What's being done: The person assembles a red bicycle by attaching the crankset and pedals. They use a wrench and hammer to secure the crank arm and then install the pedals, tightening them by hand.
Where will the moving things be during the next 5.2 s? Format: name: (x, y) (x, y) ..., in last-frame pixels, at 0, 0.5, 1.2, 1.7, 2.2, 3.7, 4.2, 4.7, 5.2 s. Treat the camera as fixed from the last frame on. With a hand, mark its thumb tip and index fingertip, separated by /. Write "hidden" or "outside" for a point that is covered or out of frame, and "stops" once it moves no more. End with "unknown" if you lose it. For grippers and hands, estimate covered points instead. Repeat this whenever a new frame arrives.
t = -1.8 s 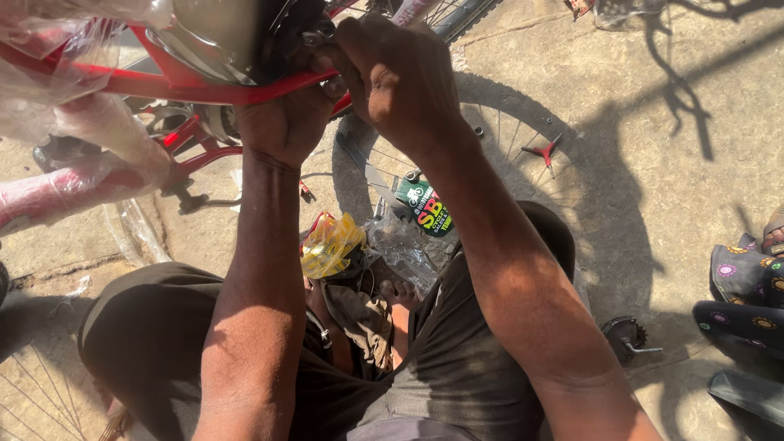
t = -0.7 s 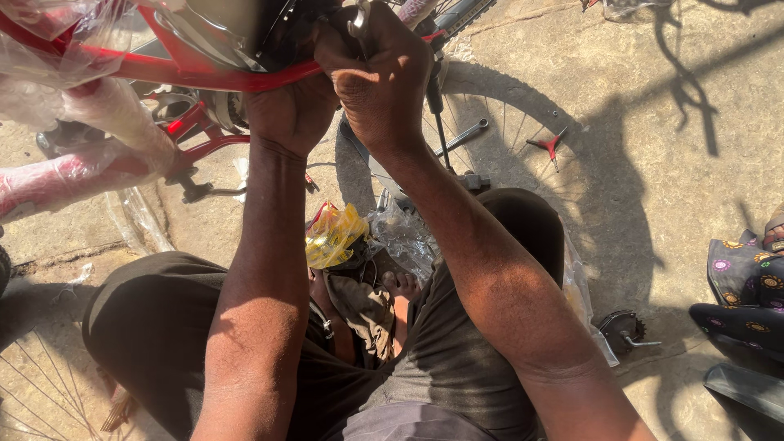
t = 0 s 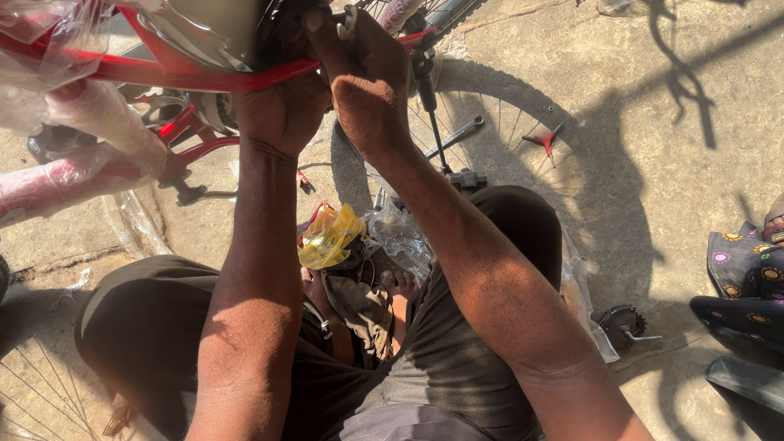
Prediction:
left hand: (246, 35)/(289, 14) (226, 41)/(282, 15) (256, 31)/(288, 5) (252, 32)/(287, 9) (242, 34)/(287, 22) (267, 43)/(285, 29) (258, 41)/(282, 30) (265, 33)/(293, 2) (275, 17)/(301, 16)
right hand: (318, 30)/(310, 36) (322, 7)/(337, 38) (310, 8)/(318, 16) (311, 15)/(309, 13) (304, 19)/(300, 23) (376, 24)/(362, 9) (347, 29)/(352, 32) (355, 34)/(360, 34) outside/(342, 2)

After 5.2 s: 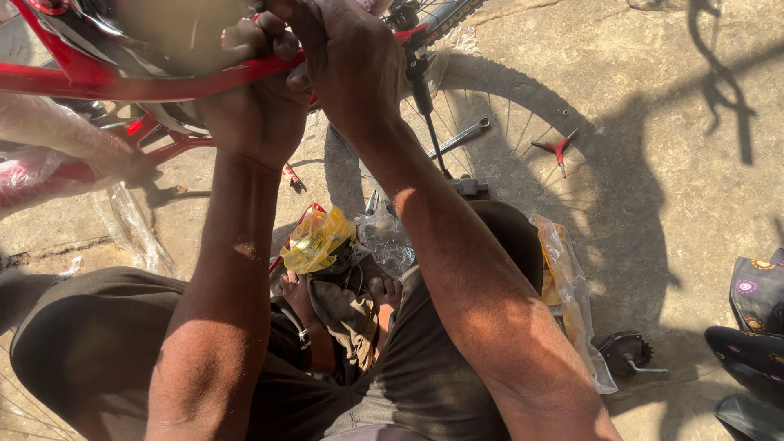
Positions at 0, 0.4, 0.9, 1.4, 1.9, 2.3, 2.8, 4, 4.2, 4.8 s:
small silver wrench: hidden hidden hidden (316, 22) (295, 41) (276, 57) (285, 68) (272, 46) (269, 41) (273, 48)
left hand: (225, 34)/(254, 33) (217, 33)/(260, 20) (209, 48)/(240, 47) (202, 57)/(248, 44) (202, 69)/(239, 53) (220, 79)/(228, 65) (216, 83)/(245, 65) (227, 72)/(267, 33) (248, 49)/(278, 7) (285, 77)/(295, 65)
right hand: (288, 7)/(295, 20) (292, 4)/(301, 30) (295, 13)/(314, 29) (295, 25)/(327, 54) (314, 75)/(293, 65) (313, 69)/(317, 67) (313, 74)/(326, 74) (367, 56)/(357, 35) (310, 47)/(295, 28) (317, 63)/(307, 50)

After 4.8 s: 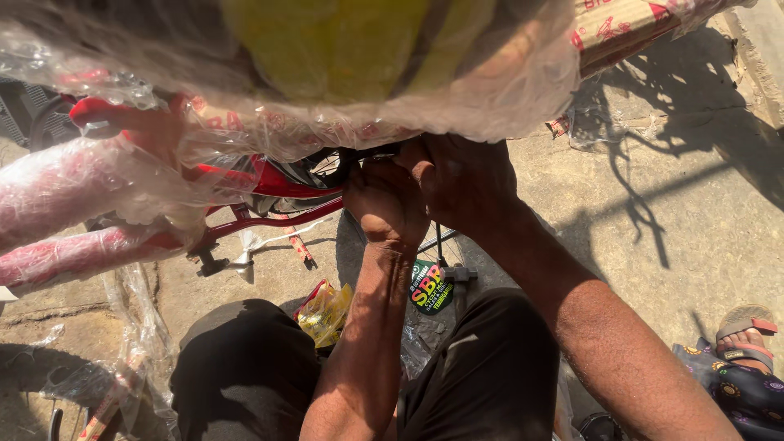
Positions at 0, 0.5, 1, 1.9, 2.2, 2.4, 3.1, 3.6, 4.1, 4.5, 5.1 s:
red bicycle wrapped in plastic: (172, 178) (172, 178) (172, 178) (172, 178) (172, 178) (186, 164) (205, 184) (192, 188) (208, 182) (208, 182) (174, 178)
small silver wrench: (386, 156) (384, 173) hidden hidden hidden (586, 142) (622, 124) hidden hidden hidden hidden
left hand: (358, 166)/(374, 160) (354, 169)/(381, 164) (367, 158)/(384, 164) (345, 179)/(384, 170) (383, 166)/(379, 172) (388, 163)/(372, 159) (390, 152)/(365, 159) (397, 151)/(379, 163) (391, 151)/(369, 160) (384, 147)/(357, 161) (180, 220)/(176, 224)
right hand: (417, 170)/(412, 161) (406, 182)/(412, 167) (405, 165)/(427, 168) (391, 179)/(401, 171) (508, 132)/(521, 136) (524, 134)/(506, 142) (583, 105)/(568, 93) (529, 96)/(518, 87) (524, 98)/(497, 102) (522, 98)/(494, 105) (525, 98)/(493, 87)

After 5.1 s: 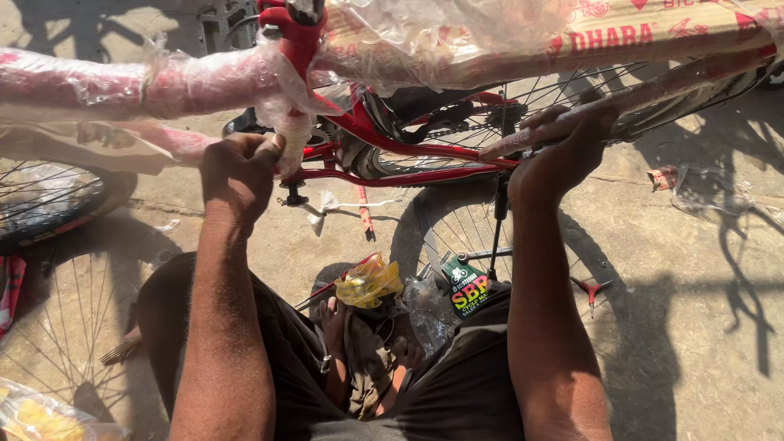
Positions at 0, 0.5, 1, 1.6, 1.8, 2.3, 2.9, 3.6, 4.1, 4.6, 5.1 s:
red bicycle wrapped in plastic: (288, 98) (283, 112) (328, 118) (302, 135) (301, 125) stops
small silver wrench: hidden hidden hidden (356, 240) (335, 256) (316, 255) (316, 255) hidden hidden hidden hidden
yellow plastic bag: (368, 282) (368, 282) (368, 282) (368, 282) (368, 282) (318, 286) (386, 227) (367, 293) stops
black bicycle pedal: hidden hidden hidden hidden hidden hidden (333, 281) (332, 237) (313, 243) stops
left hand: (276, 143)/(271, 148) (270, 138)/(247, 123) (306, 158)/(292, 141) (298, 170)/(287, 161) (302, 219)/(298, 205) (324, 220)/(321, 212) (256, 204)/(245, 190) (254, 191)/(267, 176) (268, 203)/(275, 183) (291, 212)/(308, 204) (311, 208)/(312, 198)
right hand: (611, 118)/(582, 103) (624, 96)/(604, 90) (671, 117)/(647, 115) (379, 249)/(380, 247) (361, 281)/(368, 278) (329, 274)/(332, 272) (353, 260)/(358, 246) (318, 253)/(348, 234) (295, 261)/(324, 252) stops

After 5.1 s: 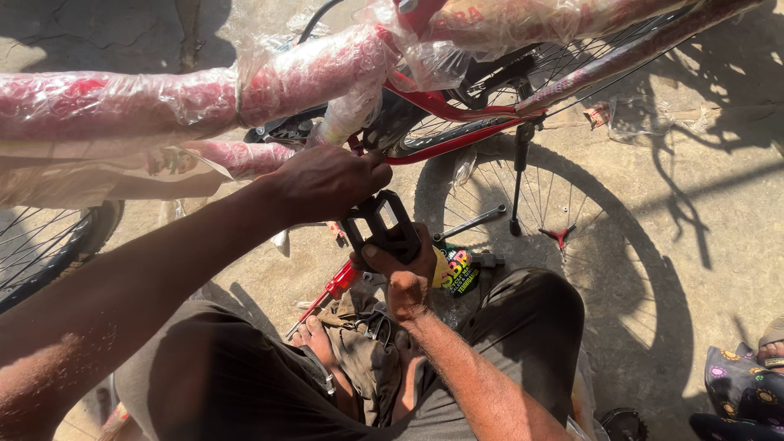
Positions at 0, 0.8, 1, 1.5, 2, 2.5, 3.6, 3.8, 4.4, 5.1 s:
black bicycle pedal: (381, 229) (379, 229) (382, 225) (384, 224) (388, 223) (396, 232) (389, 223) (386, 219) (403, 234) (393, 227)
long flat steel spanner: (386, 205) (386, 205) (386, 205) (386, 205) (386, 205) (386, 205) hidden hidden hidden (504, 189)
left hand: (369, 192)/(366, 182) (369, 189)/(372, 180) (370, 197)/(365, 188) (357, 189)/(366, 182) (357, 173)/(370, 157) (343, 201)/(386, 205) (381, 206)/(378, 199) (376, 206)/(373, 198) (393, 219)/(390, 208) (384, 212)/(381, 204)
right hand: (372, 246)/(389, 230) (371, 247)/(386, 231) (371, 246)/(386, 229) (376, 240)/(388, 224) (455, 193)/(414, 200) (371, 253)/(379, 251) (454, 175)/(455, 179) (423, 199)/(430, 199) (419, 216)/(405, 214) (491, 182)/(479, 193)

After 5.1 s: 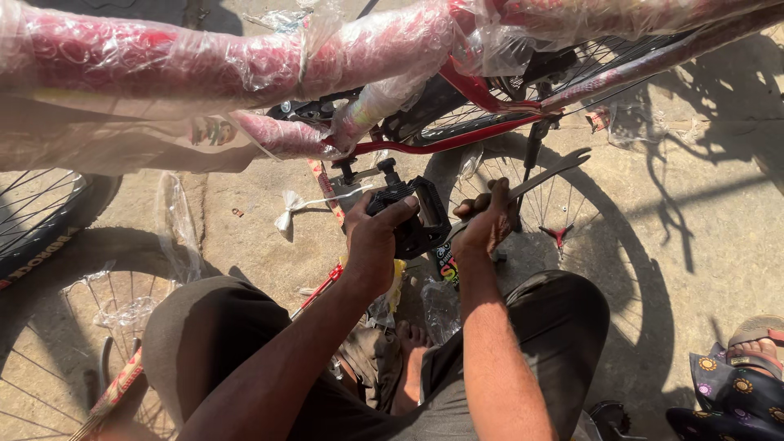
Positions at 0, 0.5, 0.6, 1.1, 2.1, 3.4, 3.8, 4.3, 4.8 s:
black bicycle pedal: (413, 217) (418, 218) (415, 217) (404, 218) (407, 226) (449, 215) (446, 215) (282, 260) (418, 219)
long flat steel spanner: (527, 186) (587, 148) (535, 142) (492, 140) (481, 158) (571, 106) (513, 128) (328, 208) (475, 155)
black crank arm: (365, 174) (365, 174) (365, 174) (365, 174) (365, 174) (406, 167) (391, 179) (300, 209) (369, 188)
left hand: (407, 201)/(400, 194) (409, 200)/(405, 197) (407, 200)/(403, 194) (408, 200)/(404, 193) (404, 213)/(395, 198) (448, 202)/(438, 191) (451, 204)/(436, 202) (291, 246)/(285, 248) (419, 207)/(403, 204)
right hand: (504, 181)/(490, 190) (582, 112)/(541, 128) (551, 104)/(517, 118) (452, 116)/(454, 124) (513, 128)/(504, 143) (628, 87)/(578, 92) (524, 144)/(508, 143) (342, 202)/(342, 183) (434, 185)/(439, 168)

